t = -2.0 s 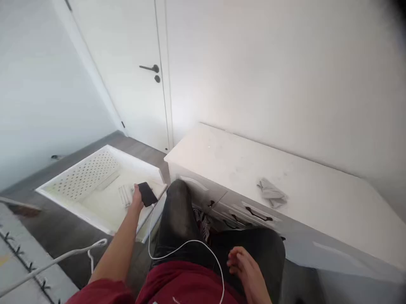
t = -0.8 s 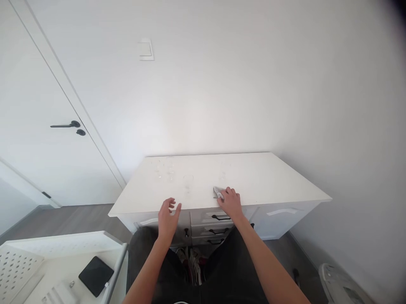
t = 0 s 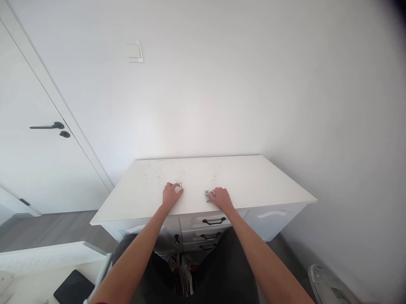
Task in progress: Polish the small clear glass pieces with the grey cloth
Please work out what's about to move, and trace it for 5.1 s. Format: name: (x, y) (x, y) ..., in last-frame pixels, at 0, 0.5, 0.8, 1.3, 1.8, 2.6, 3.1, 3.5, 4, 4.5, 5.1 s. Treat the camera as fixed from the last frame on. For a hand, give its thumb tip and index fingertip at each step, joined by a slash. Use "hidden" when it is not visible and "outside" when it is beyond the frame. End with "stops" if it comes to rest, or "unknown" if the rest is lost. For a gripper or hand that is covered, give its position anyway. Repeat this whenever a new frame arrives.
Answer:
grey cloth: (210, 195) (210, 196) (210, 199) (207, 181) (176, 183) (178, 188) (181, 186) (180, 188) (184, 184) (189, 180) (180, 182)
left hand: (181, 189)/(180, 187) (183, 190)/(183, 190) (183, 191)/(182, 190) (182, 191)/(181, 188) (184, 197)/(185, 193) (183, 195)/(185, 193) (184, 195)/(186, 194) (184, 195)/(186, 193) (183, 195)/(186, 193) (184, 195)/(186, 191) (181, 198)/(185, 191)
right hand: (211, 192)/(215, 199) (216, 188)/(215, 190) (212, 192)/(212, 192) (204, 177)/(203, 176) (186, 188)/(179, 184) (175, 188)/(174, 188) (172, 186)/(174, 184) (171, 187)/(172, 183) (171, 189)/(172, 184) (195, 172)/(192, 172) (175, 187)/(183, 177)

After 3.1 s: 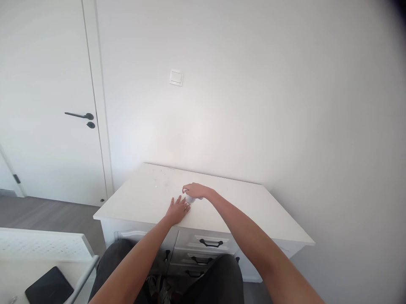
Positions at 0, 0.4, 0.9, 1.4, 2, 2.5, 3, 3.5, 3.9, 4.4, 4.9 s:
grey cloth: (190, 198) (188, 199) (194, 196) (199, 193) (191, 193) (196, 198) (191, 200) (186, 196) (189, 198) (184, 194) (190, 197)
left hand: (190, 207)/(190, 206) (189, 207)/(191, 206) (189, 207)/(191, 206) (189, 207)/(191, 204) (186, 210)/(190, 203) (189, 208)/(191, 203) (188, 210)/(191, 200) (187, 210)/(191, 200) (189, 207)/(190, 198) (189, 207)/(190, 204) (187, 210)/(190, 201)
right hand: (183, 195)/(185, 194) (182, 196)/(182, 192) (182, 198)/(183, 193) (208, 186)/(203, 186) (187, 197)/(194, 188) (202, 192)/(203, 184) (188, 201)/(193, 189) (184, 199)/(186, 189) (193, 190)/(187, 190) (184, 196)/(185, 193) (184, 200)/(187, 195)

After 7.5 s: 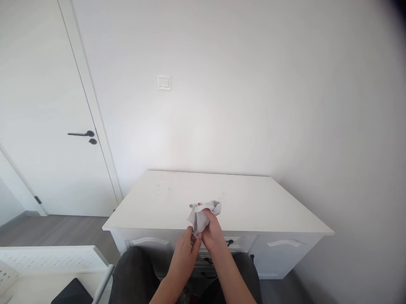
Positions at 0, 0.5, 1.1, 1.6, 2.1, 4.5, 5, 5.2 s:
grey cloth: (202, 216) (202, 215) (202, 215) (200, 213) (204, 221) (194, 242) (206, 236) (210, 262)
clear stemmed glass: (196, 231) (197, 230) (199, 232) (196, 231) (199, 239) (184, 248) (190, 247) (193, 254)
left hand: (203, 235)/(198, 240) (203, 233)/(201, 237) (199, 234)/(200, 245) (197, 230)/(195, 241) (201, 242)/(201, 256) (189, 249)/(180, 226) (198, 248)/(195, 234) (203, 252)/(200, 240)
right hand: (203, 209)/(200, 205) (195, 213)/(199, 208) (200, 212)/(196, 207) (196, 210)/(196, 205) (197, 220)/(199, 212) (188, 244)/(185, 236) (201, 244)/(197, 233) (215, 261)/(203, 270)

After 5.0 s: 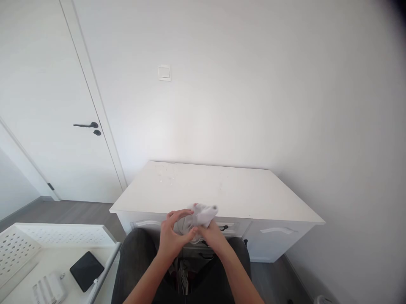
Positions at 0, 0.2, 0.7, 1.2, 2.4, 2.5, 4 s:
grey cloth: (199, 217) (201, 238) (194, 251) (198, 245) (210, 199) (212, 200) hidden
clear stemmed glass: (185, 225) (187, 231) (195, 232) (194, 233) (177, 195) (183, 199) (189, 219)
left hand: (192, 227)/(190, 215) (195, 229)/(194, 220) (206, 240)/(207, 227) (201, 231)/(201, 221) (178, 190)/(174, 188) (180, 197)/(177, 194) (197, 211)/(193, 214)
right hand: (194, 224)/(192, 215) (206, 237)/(196, 244) (185, 248)/(185, 239) (184, 246)/(185, 229) (209, 197)/(208, 192) (207, 198)/(207, 192) unknown

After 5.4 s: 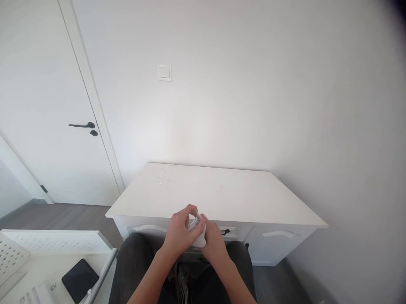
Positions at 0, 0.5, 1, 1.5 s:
grey cloth: (198, 232) (198, 258) (197, 241) (209, 198)
clear stemmed glass: (193, 223) (193, 225) (194, 231) (213, 188)
left hand: (202, 220)/(199, 218) (200, 219)/(201, 224) (187, 212)/(183, 210) (187, 216)/(186, 215)
right hand: (194, 235)/(194, 233) (188, 245)/(185, 255) (197, 240)/(198, 224) (209, 196)/(209, 195)

